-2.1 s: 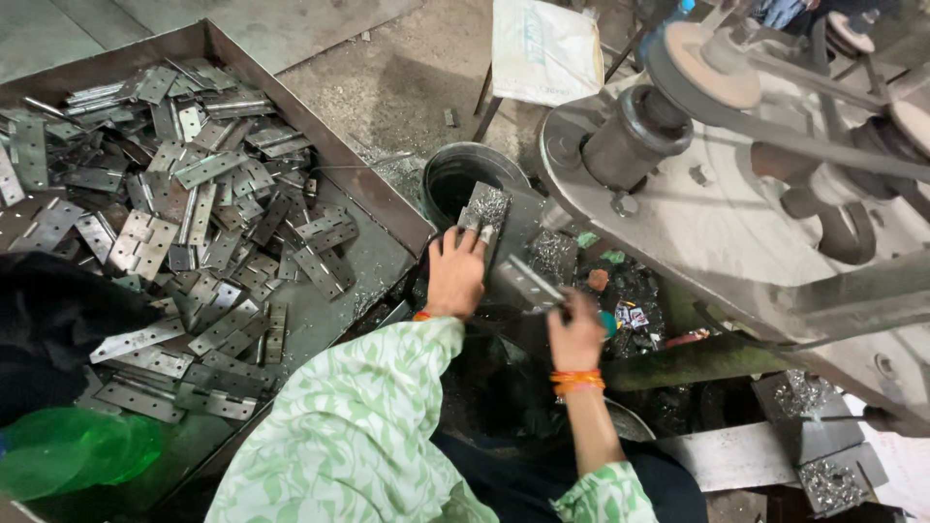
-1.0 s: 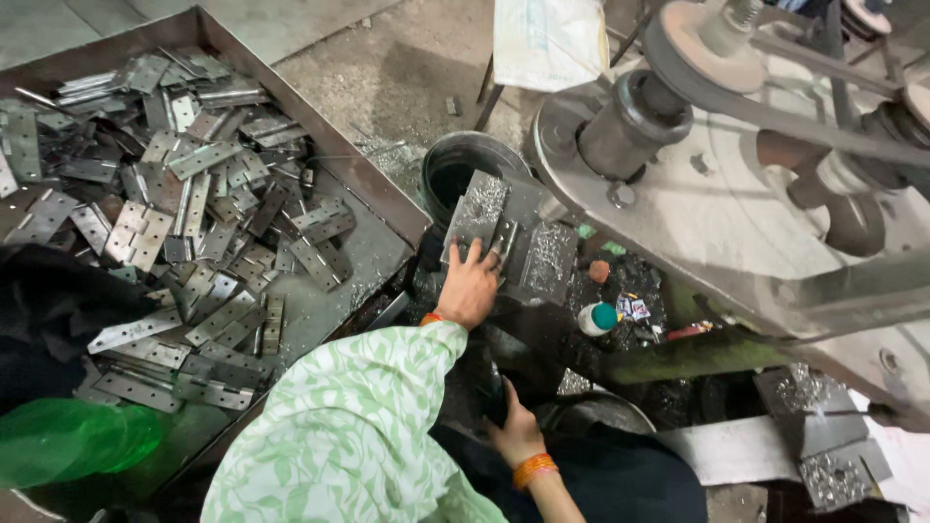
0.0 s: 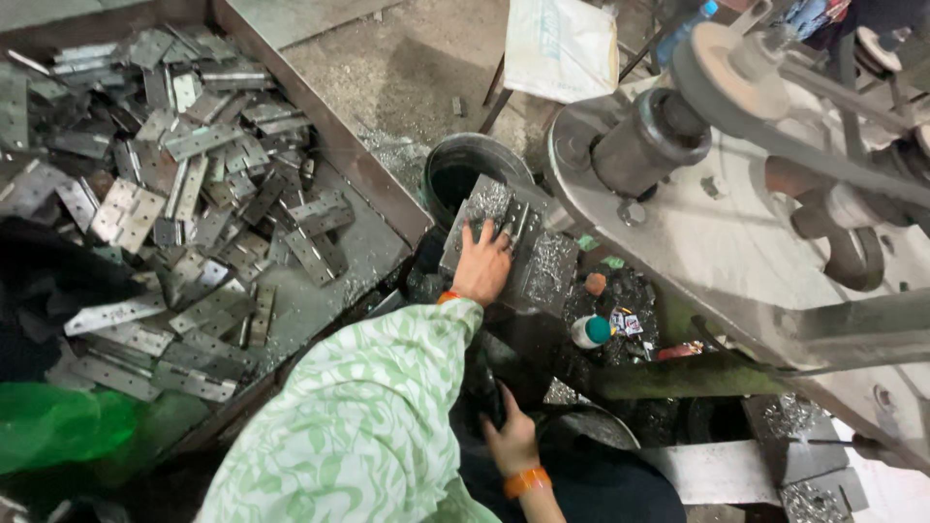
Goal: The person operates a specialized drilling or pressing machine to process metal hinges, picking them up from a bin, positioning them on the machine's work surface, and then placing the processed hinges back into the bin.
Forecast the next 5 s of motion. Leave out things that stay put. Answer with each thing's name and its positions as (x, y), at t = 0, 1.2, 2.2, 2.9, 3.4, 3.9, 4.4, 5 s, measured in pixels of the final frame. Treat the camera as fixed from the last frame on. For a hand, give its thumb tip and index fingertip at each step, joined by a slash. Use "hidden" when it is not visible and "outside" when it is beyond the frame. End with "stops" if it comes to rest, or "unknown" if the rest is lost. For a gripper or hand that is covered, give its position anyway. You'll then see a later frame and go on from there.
steel hinge: (514, 230) (519, 218) (513, 210) (526, 209) stops
steel hinge: (315, 254) (315, 254) (315, 254) (303, 248) (290, 242) (535, 280) (508, 260) (509, 247)
black machine lever handle: (491, 395) (497, 390) (503, 378) (512, 357) (506, 362) (506, 373) (503, 372) (483, 393)
left hand: (504, 261)/(505, 249) (506, 262)/(502, 254) (498, 250)/(494, 229) (334, 261)/(309, 241) (326, 247)/(280, 227) (505, 313)/(520, 288) (500, 293)/(494, 281) (503, 285)/(497, 274)
right hand: (482, 416)/(501, 379) (486, 406)/(508, 368) (492, 395)/(517, 360) (506, 372)/(523, 340) (499, 380)/(515, 344) (497, 392)/(515, 359) (495, 388)/(515, 354) (475, 416)/(498, 379)

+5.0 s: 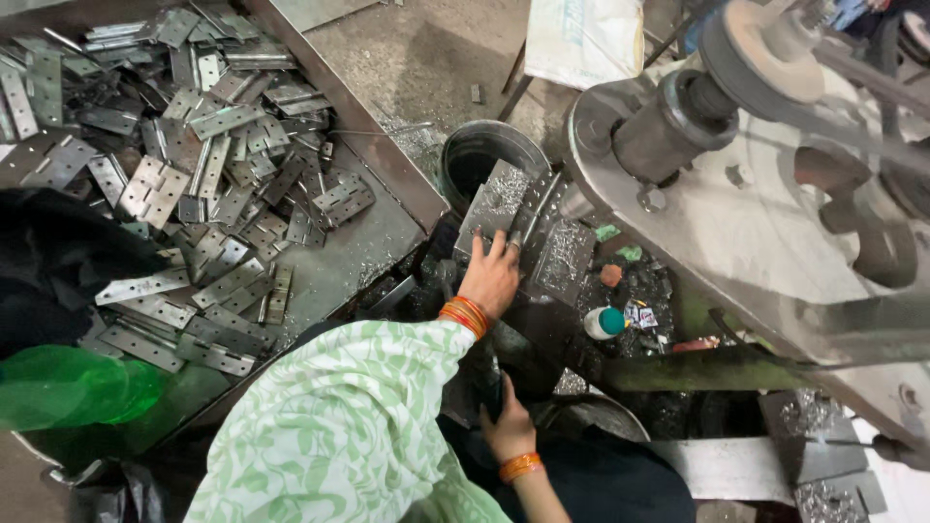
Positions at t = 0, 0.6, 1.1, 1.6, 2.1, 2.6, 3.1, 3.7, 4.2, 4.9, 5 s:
steel hinge: (522, 237) (527, 227) (528, 221) (529, 211) (533, 213) (528, 212) (529, 273) (536, 285) (514, 267) (523, 248) (523, 244)
black machine lever handle: (490, 384) (494, 384) (491, 392) (493, 382) (506, 381) (504, 375) (517, 369) hidden hidden (487, 388) (493, 387)
left hand: (513, 275)/(508, 265) (514, 260)/(513, 251) (513, 249)/(514, 238) (516, 245)/(517, 231) (518, 246)/(521, 229) (516, 251)/(516, 231) (497, 309)/(502, 289) (507, 278)/(511, 261) (504, 274)/(505, 247) (508, 277)/(508, 259) (507, 276)/(508, 258)
right hand: (480, 407)/(505, 370) (483, 406)/(507, 369) (479, 407)/(503, 373) (485, 397)/(508, 360) (493, 401)/(516, 366) (489, 397)/(514, 361) (505, 388)/(529, 355) (547, 327)/(566, 300) (527, 309)/(532, 280) (477, 416)/(505, 376) (482, 412)/(510, 370)

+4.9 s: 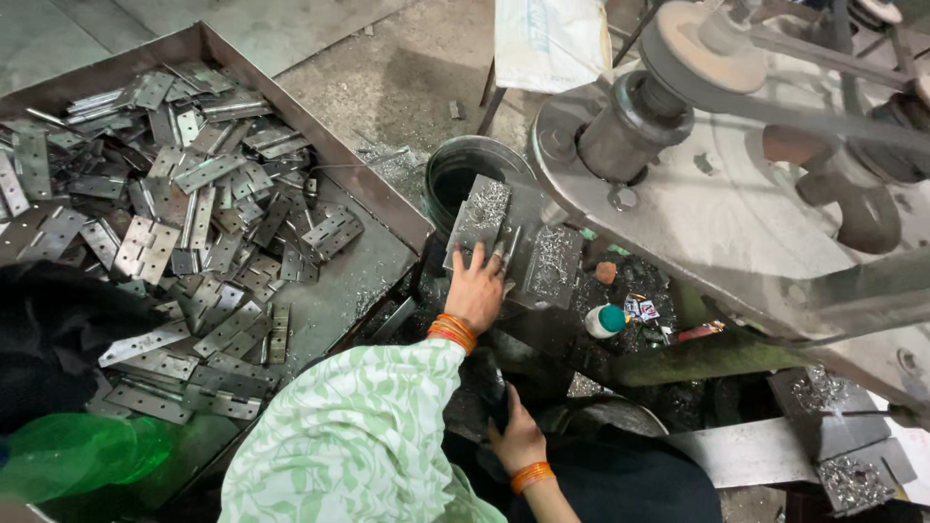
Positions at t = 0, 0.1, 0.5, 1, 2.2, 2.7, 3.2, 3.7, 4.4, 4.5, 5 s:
steel hinge: (510, 253) (509, 250) (511, 239) (512, 229) (523, 206) stops
steel hinge: (334, 232) (334, 232) (334, 232) (334, 232) (334, 232) (339, 228) (336, 219) (421, 225) (503, 266) (507, 259) (512, 246)
black machine lever handle: (496, 395) (501, 394) (498, 403) (503, 395) (520, 362) (525, 364) (525, 369) (512, 370) (515, 369) (515, 370) (505, 389)
left hand: (500, 283)/(498, 266) (498, 283)/(498, 265) (501, 272)/(499, 259) (504, 256)/(502, 244) (453, 252)/(448, 232) (330, 251)/(312, 232) (327, 221)/(293, 197) (400, 268)/(425, 225) (499, 291)/(498, 271) (501, 284)/(499, 266) (502, 279)/(500, 267)
right hand: (489, 424)/(512, 382) (493, 420)/(516, 375) (488, 423)/(511, 382) (495, 414)/(515, 373) (512, 380)/(528, 345) (519, 382)/(532, 344) (518, 385)/(531, 346) (506, 389)/(523, 354) (509, 388)/(526, 350) (508, 387)/(526, 349) (496, 410)/(518, 370)

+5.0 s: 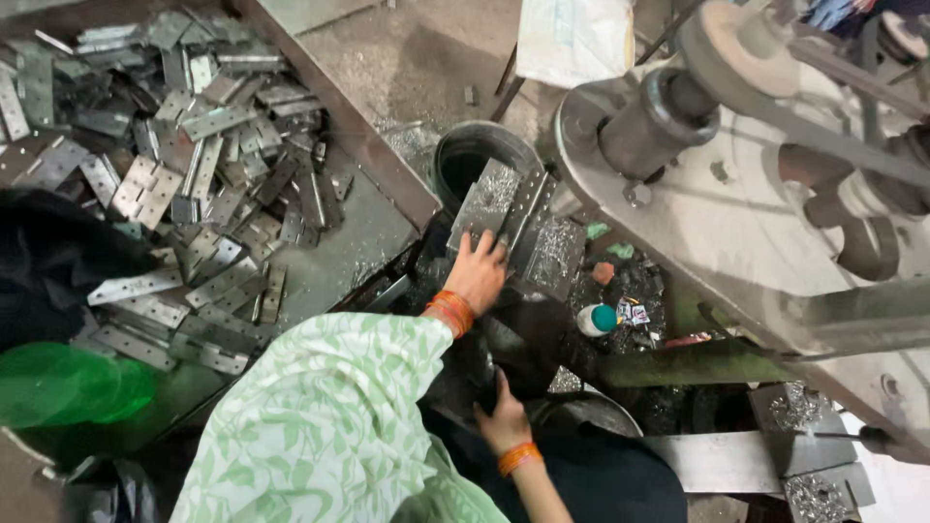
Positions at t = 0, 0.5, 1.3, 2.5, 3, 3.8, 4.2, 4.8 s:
steel hinge: (513, 243) (513, 231) (521, 220) (512, 269) (518, 294) (511, 265) (511, 252) (518, 233)
black machine lever handle: (487, 385) (478, 389) (496, 383) (502, 372) hidden hidden (500, 380) (504, 372)
left hand: (499, 275)/(498, 263) (503, 263)/(502, 251) (507, 257)/(507, 241) (478, 305)/(488, 285) (499, 289)/(503, 272) (498, 292)/(499, 268) (502, 277)/(503, 253) (505, 264)/(507, 248)
right hand: (475, 404)/(502, 367) (468, 409)/(493, 372) (482, 398)/(507, 362) (489, 388)/(511, 355) (521, 343)/(546, 311) (511, 318)/(516, 295) (491, 404)/(514, 361) (493, 393)/(516, 356)

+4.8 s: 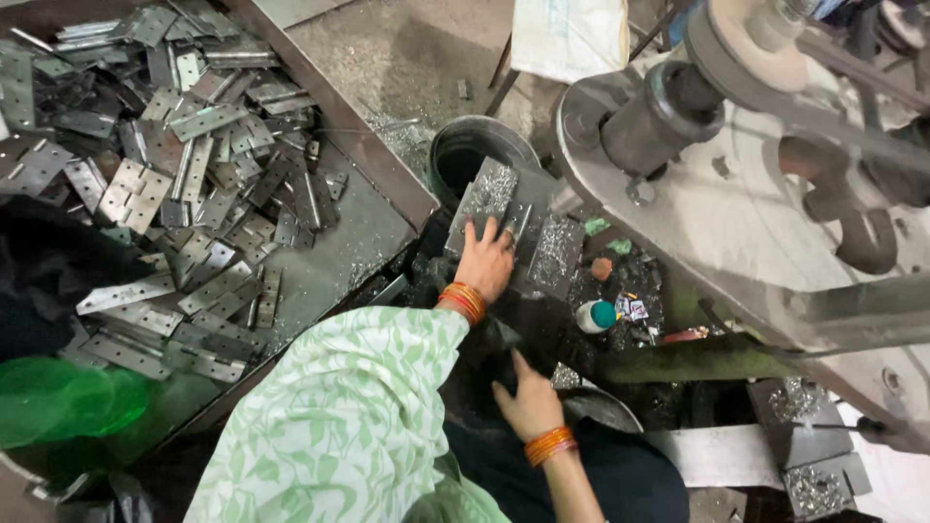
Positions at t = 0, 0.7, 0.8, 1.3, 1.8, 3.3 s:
steel hinge: (519, 231) (522, 219) (526, 213) (524, 206) (528, 206) (519, 199)
black machine lever handle: (506, 369) (496, 382) (487, 387) (499, 377) (508, 369) (503, 360)
left hand: (505, 262)/(507, 245) (509, 242)/(509, 229) (509, 243)/(509, 229) (515, 247)/(511, 229) (510, 249)/(507, 236) (505, 246)/(508, 217)
right hand: (495, 390)/(518, 353) (485, 398)/(507, 359) (478, 405)/(502, 367) (489, 390)/(510, 356) (499, 388)/(517, 350) (496, 379)/(518, 345)

